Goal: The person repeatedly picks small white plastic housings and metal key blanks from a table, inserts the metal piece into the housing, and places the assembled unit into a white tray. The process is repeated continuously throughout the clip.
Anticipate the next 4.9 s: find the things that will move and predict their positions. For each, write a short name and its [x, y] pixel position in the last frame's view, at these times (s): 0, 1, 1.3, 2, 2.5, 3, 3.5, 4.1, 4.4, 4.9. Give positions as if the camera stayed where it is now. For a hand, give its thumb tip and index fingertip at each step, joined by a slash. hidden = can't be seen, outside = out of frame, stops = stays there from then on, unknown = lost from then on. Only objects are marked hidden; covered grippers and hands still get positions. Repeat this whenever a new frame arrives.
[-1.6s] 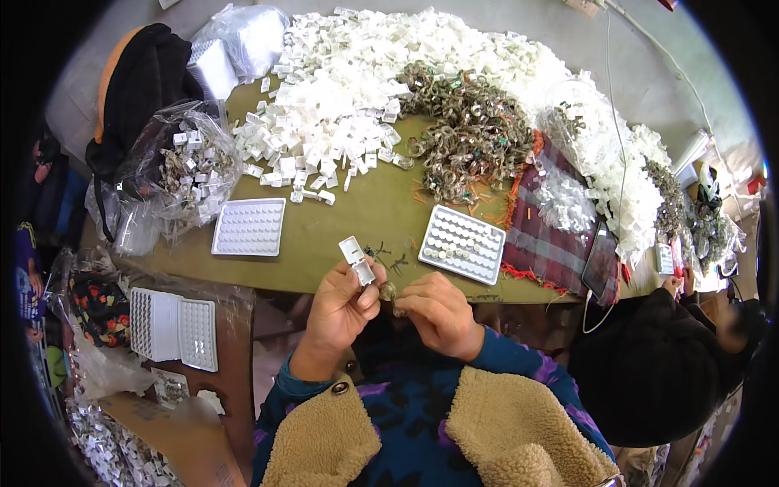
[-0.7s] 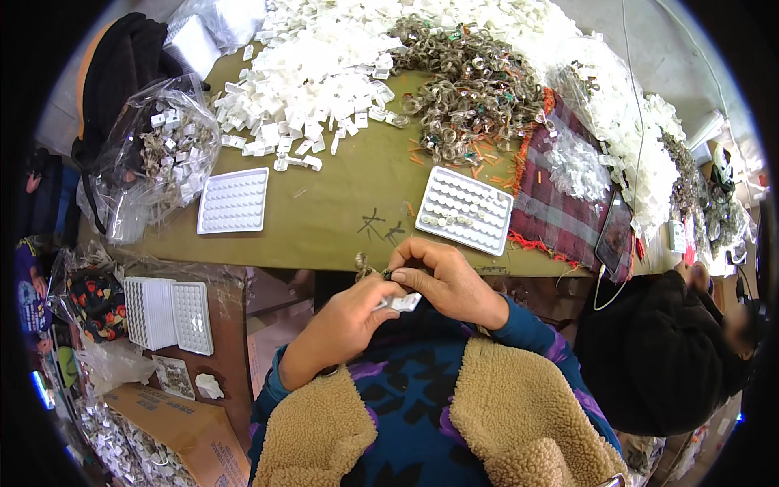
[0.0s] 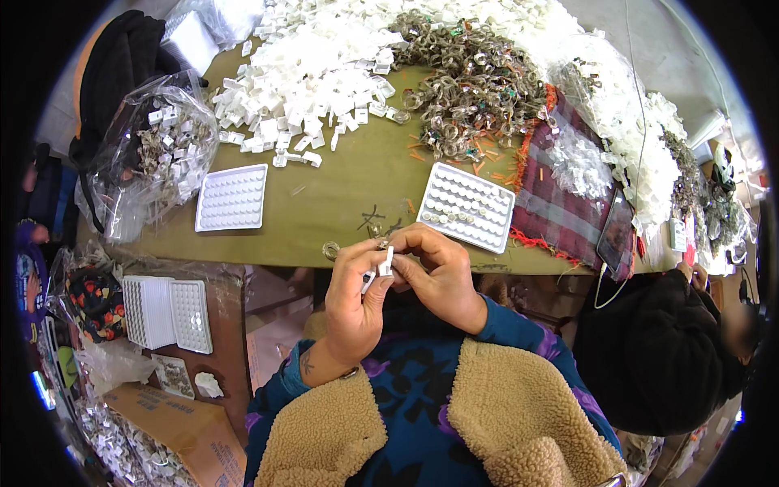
white hinged plastic housing: [386, 262] [383, 260] [370, 255] [370, 253] [368, 264] [369, 273] [364, 261] [404, 232] [399, 239] [399, 257]
coiled wire bundle with small circuit board: [372, 233] [424, 250] [413, 275] [386, 268] [401, 274] [395, 276] hidden hidden hidden [407, 283]
small grey-white plastic piece: [366, 281] [370, 275] [355, 274] [353, 273] [352, 279] hidden hidden hidden hidden [374, 274]
left hand: [387, 273]/[382, 254] [383, 268]/[391, 253] [370, 271]/[377, 250] [365, 265]/[374, 254] [385, 272]/[376, 256] [386, 278]/[374, 267] [370, 271]/[382, 256] [396, 234]/[407, 232] [387, 242]/[402, 238] [385, 266]/[400, 257]
right hand: [393, 256]/[394, 248] [434, 238]/[431, 235] [415, 262]/[413, 258] [389, 281]/[393, 265] [399, 283]/[402, 270] [406, 276]/[408, 270] [394, 279]/[400, 266] [419, 258]/[432, 241] [415, 262]/[425, 246] [419, 268]/[421, 259]

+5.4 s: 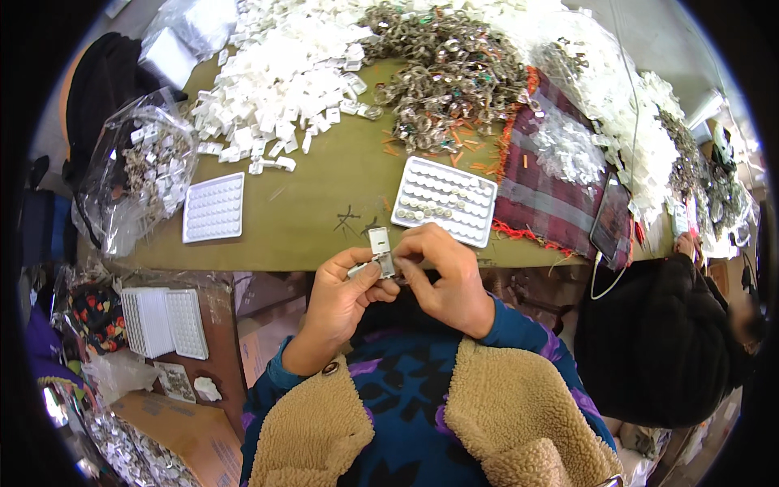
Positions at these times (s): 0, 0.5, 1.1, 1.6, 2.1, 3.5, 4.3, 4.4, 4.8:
white hinged plastic housing: [382, 251] [403, 261] [411, 257] [405, 245] [399, 254] [392, 255] [380, 274] [384, 281] [383, 283]
coiled wire bundle with small circuit board: [399, 279] [421, 282] [428, 273] [426, 255] [413, 285] [405, 290] [390, 309] [390, 314] [411, 298]
small grey-white plastic piece: [357, 270] [377, 274] [386, 264] [383, 259] [375, 273] [368, 279] [358, 291] [358, 290] hidden
left hand: [370, 263]/[380, 255] [390, 268]/[402, 261] [398, 265]/[408, 259] [390, 253]/[405, 240] [383, 263]/[399, 255] [380, 269]/[397, 260] [379, 288]/[387, 282] [375, 287]/[385, 281] [366, 269]/[383, 271]
right hand: [404, 261]/[404, 253] [483, 217]/[484, 206] [494, 188]/[493, 176] [459, 240]/[459, 231] [421, 266]/[410, 247] [402, 270]/[398, 260] [375, 276]/[379, 265] [377, 283]/[381, 271] [398, 303]/[410, 295]

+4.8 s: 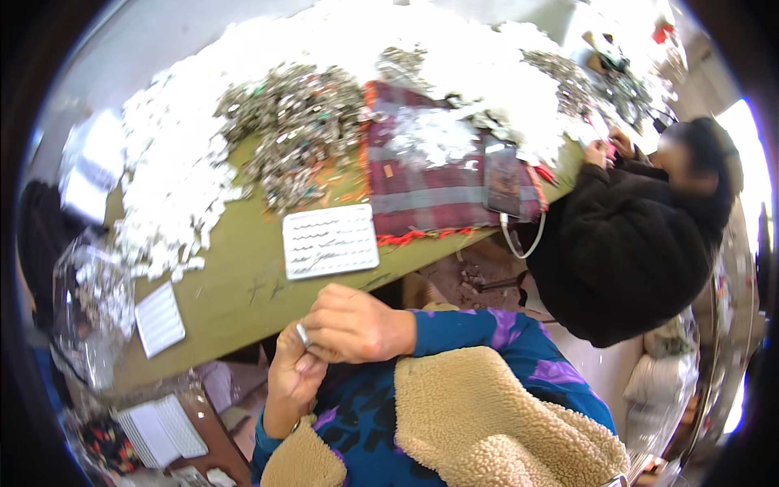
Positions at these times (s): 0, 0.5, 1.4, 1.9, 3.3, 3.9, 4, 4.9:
white hinged plastic housing: [302, 334] [329, 314] [342, 315] [318, 320] [311, 333] [264, 334] [242, 333] [226, 319]
coiled wire bundle with small circuit board: [333, 336] [349, 312] [358, 306] [331, 315] hidden hidden hidden [244, 327]
small grey-white plastic piece: hidden hidden hidden hidden [293, 346] [253, 349] [235, 349] [223, 343]
left hand: [287, 327]/[304, 323] [310, 307]/[324, 305] [330, 309]/[340, 305] [300, 320]/[314, 307] [301, 334]/[307, 318] [257, 334]/[263, 322] [235, 333]/[240, 322] [241, 333]/[233, 318]
right hand: [317, 346]/[321, 334] [440, 200]/[439, 188] [410, 212]/[408, 198] [370, 261]/[365, 257] [322, 324]/[317, 320] [270, 325]/[264, 322] [246, 326]/[239, 324] [233, 325]/[249, 328]

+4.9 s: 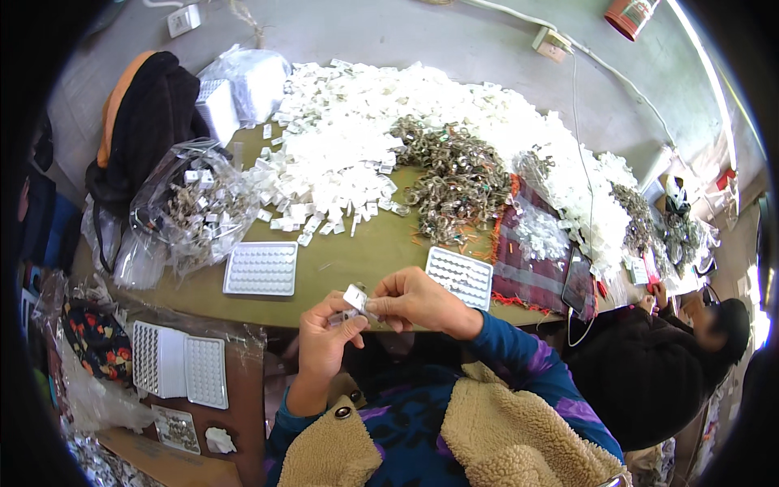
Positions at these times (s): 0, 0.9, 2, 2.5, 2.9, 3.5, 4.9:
white hinged plastic housing: [357, 300] [353, 301] [351, 320] [377, 347] [374, 345] [374, 327] [382, 345]
coiled wire bundle with green circuit board: hidden hidden [375, 307] [395, 307] [410, 319] [392, 333] [378, 318]
small grey-white plastic piece: [341, 318] [345, 313] [358, 335] [359, 337] [360, 338] [362, 340] hidden
left hand: [366, 317]/[362, 302] [359, 308]/[362, 298] [361, 328]/[361, 311] [389, 350]/[385, 337] [388, 346]/[381, 329] [382, 341]/[378, 324] [398, 346]/[386, 334]
right hand: [364, 307]/[373, 316] [414, 207]/[413, 206] [393, 328]/[386, 310] [401, 310]/[396, 303] [412, 317]/[410, 309] [402, 333]/[401, 331] [409, 345]/[410, 339]

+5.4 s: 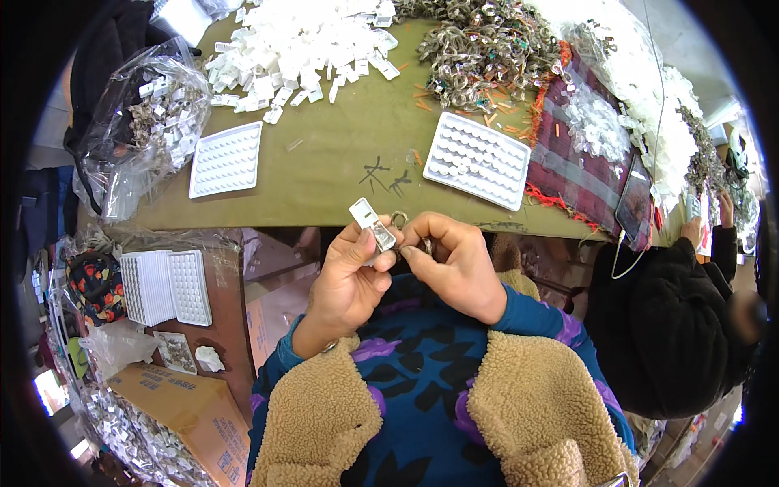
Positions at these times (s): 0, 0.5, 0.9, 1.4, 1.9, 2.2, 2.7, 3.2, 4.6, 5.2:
white hinged plastic housing: [372, 225] [403, 225] [441, 213] [437, 205] [436, 212] [427, 223] [431, 226] [493, 200] [572, 180] [569, 124]
coiled wire bundle with green circuit board: [400, 224] [438, 233] [466, 239] [467, 233] [458, 248] [453, 258] [456, 264] [439, 154] [566, 122] [581, 142]
small grey-white plastic piece: hidden hidden [417, 225] [415, 216] [409, 235] [401, 241] [406, 241] hidden hidden [553, 123]
left hand: [359, 230]/[381, 219] [405, 249]/[410, 234] [433, 224]/[445, 214] [428, 213]/[441, 201] [425, 229]/[436, 220] [413, 235]/[427, 228] [416, 238]/[430, 228] [469, 212]/[500, 193] [552, 167]/[579, 165] [571, 136]/[565, 124]
right hand: [404, 248]/[406, 245] [420, 245]/[429, 236] [502, 182]/[495, 159] [504, 172]/[497, 153] [452, 239]/[441, 227] [448, 238]/[440, 223] [455, 242]/[450, 227] [479, 194]/[463, 188] [566, 163]/[558, 153] [586, 162]/[575, 152]

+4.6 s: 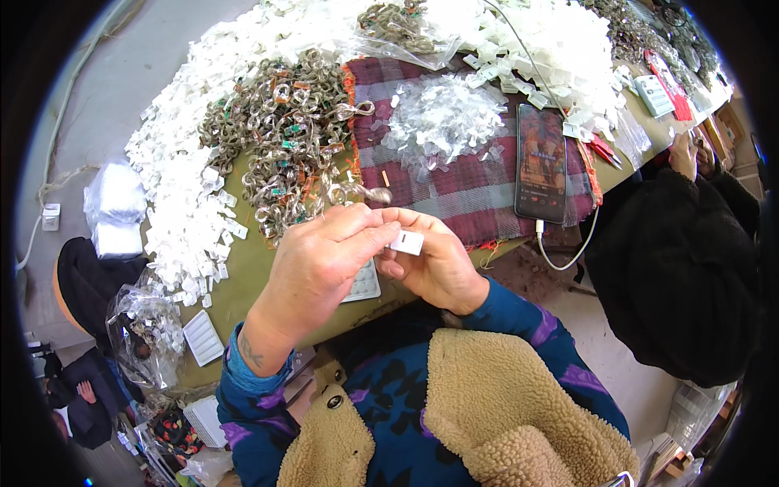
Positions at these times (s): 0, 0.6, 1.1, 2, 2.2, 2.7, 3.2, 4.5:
white hinged plastic housing: [404, 242] [365, 187] [392, 202] [367, 168] [364, 178] [381, 186] [399, 183] [324, 296]
coiled wire bundle with green circuit board: [357, 192] [391, 192] [372, 175] [390, 191] [392, 207] [383, 186] [374, 165] hidden
small grey-white plastic piece: hidden [338, 213] [357, 217] [339, 188] [342, 198] [346, 204] [363, 202] hidden
left hand: [372, 248]/[393, 230] [363, 209]/[369, 183] [388, 223]/[391, 196] [367, 185]/[372, 164] [361, 195]/[368, 173] [376, 205]/[378, 183] [391, 202]/[390, 179] [336, 311]/[336, 293]
right hand: [392, 226]/[376, 223] [404, 216]/[384, 216] [397, 204]/[393, 214] [413, 190]/[403, 187] [424, 176]/[414, 166] [406, 188]/[382, 178] [405, 192]/[385, 190] [345, 328]/[342, 324]

